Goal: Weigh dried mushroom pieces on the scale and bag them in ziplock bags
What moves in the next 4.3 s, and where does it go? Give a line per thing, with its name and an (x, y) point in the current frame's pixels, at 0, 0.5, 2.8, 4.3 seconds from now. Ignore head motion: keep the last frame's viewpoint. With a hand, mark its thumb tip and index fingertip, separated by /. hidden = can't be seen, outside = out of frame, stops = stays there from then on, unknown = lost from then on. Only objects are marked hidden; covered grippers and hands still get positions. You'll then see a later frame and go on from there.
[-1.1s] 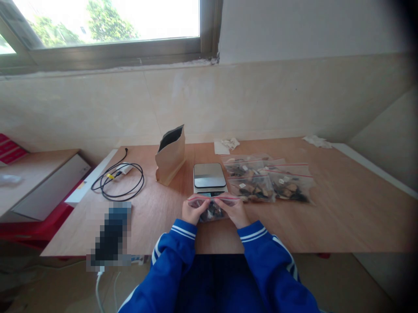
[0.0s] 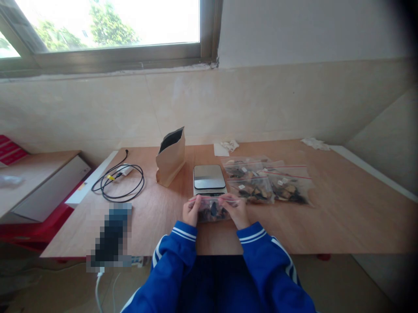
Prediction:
clear ziplock bag with red seal: (213, 209) (212, 208) (250, 189) (249, 189)
right hand: (218, 200)/(218, 200) (229, 192)/(222, 200) (247, 180)/(247, 176) (247, 181)/(247, 176)

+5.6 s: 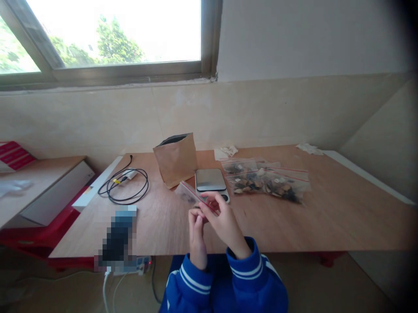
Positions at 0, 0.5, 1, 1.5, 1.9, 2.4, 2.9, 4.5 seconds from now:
clear ziplock bag with red seal: (195, 197) (189, 205) (191, 206) (204, 204) (195, 198) (196, 187) (193, 191) (194, 194)
left hand: (199, 214)/(204, 219) (195, 207)/(200, 209) (201, 214)/(202, 223) (185, 214)/(182, 230) (183, 191)/(193, 189) (187, 182)/(196, 179) (186, 186)/(189, 182) (186, 187)/(190, 187)
right hand: (201, 203)/(200, 199) (196, 210)/(194, 208) (200, 214)/(202, 218) (221, 195)/(225, 199) (208, 184)/(210, 189) (206, 175)/(207, 172) (188, 191)/(183, 181) (189, 199)/(185, 194)

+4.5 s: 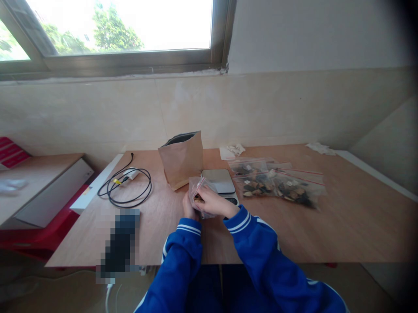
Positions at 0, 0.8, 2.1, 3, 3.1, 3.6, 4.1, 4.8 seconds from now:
dried mushroom pieces: (198, 196) (196, 183) (188, 131) hidden hidden hidden hidden hidden
right hand: (196, 203)/(192, 197) (195, 186)/(190, 184) (190, 122)/(184, 127) (182, 140)/(183, 141) (181, 141)/(184, 144) (184, 142)/(180, 144) (198, 186)/(193, 190) (204, 214)/(194, 201)

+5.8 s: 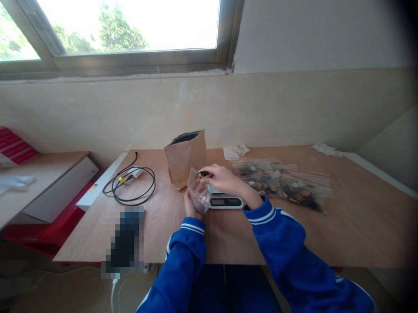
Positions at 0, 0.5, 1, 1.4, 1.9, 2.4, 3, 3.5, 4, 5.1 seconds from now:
clear ziplock bag with red seal: (199, 191) (201, 191) (201, 192) (200, 191) (201, 195) (203, 191) (215, 178) (209, 180) (209, 183) (206, 179)
dark dried mushroom pieces: (204, 175) (196, 125) (197, 137) hidden hidden hidden hidden hidden hidden hidden
tan dried mushroom slices: hidden hidden hidden hidden hidden hidden hidden hidden (207, 186) (215, 178)
left hand: (190, 186)/(196, 180) (192, 187)/(198, 182) (192, 188)/(198, 182) (191, 187)/(198, 182) (192, 187)/(198, 181) (191, 187)/(199, 180) (201, 188)/(207, 186) (205, 190)/(201, 189) (201, 188)/(198, 190) (194, 187)/(197, 186)
right hand: (202, 181)/(197, 175) (193, 129)/(192, 124) (193, 139)/(189, 137) (191, 142)/(186, 145) (197, 176)/(195, 183) (197, 197)/(193, 198) (208, 181)/(206, 177) (202, 195)/(197, 185) (204, 189)/(197, 185) (210, 179)/(210, 176)

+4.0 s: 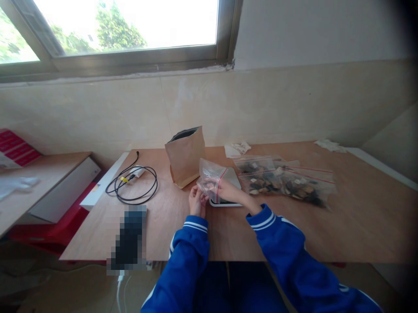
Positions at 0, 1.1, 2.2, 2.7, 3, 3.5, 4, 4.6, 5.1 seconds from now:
tan dried mushroom slices: (209, 184) (216, 176) (193, 135) (191, 113) (186, 125) (190, 131) hidden hidden hidden
left hand: (203, 186)/(199, 189) (196, 186)/(198, 184) (193, 187)/(196, 183) (193, 187)/(197, 184) (193, 187)/(197, 184) (194, 187)/(198, 183) (194, 187)/(199, 182) (194, 187)/(197, 181) (199, 189)/(196, 185)
right hand: (206, 187)/(199, 184) (211, 177)/(212, 174) (197, 140)/(190, 136) (190, 118)/(190, 115) (185, 127)/(185, 125) (194, 135)/(186, 133) (197, 137)/(188, 134) (203, 128)/(200, 126) (229, 167)/(226, 172)

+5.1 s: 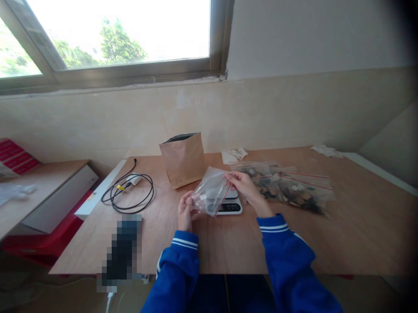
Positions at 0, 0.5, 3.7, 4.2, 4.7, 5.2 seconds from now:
clear ziplock bag with red seal: (210, 191) (207, 201) (193, 206) stops
clear ziplock bag with red seal: (268, 189) (268, 189) (260, 189) (253, 173) (208, 194) (210, 201)
left hand: (194, 198)/(193, 193) (201, 201)/(199, 203) (184, 206)/(191, 199) (198, 211)/(201, 205) (218, 212)/(221, 215) (222, 212)/(223, 223)
right hand: (224, 174)/(222, 180) (220, 187)/(215, 185) (259, 181)/(257, 177) (267, 175)/(267, 176) (226, 213)/(219, 213) (225, 214)/(223, 219)

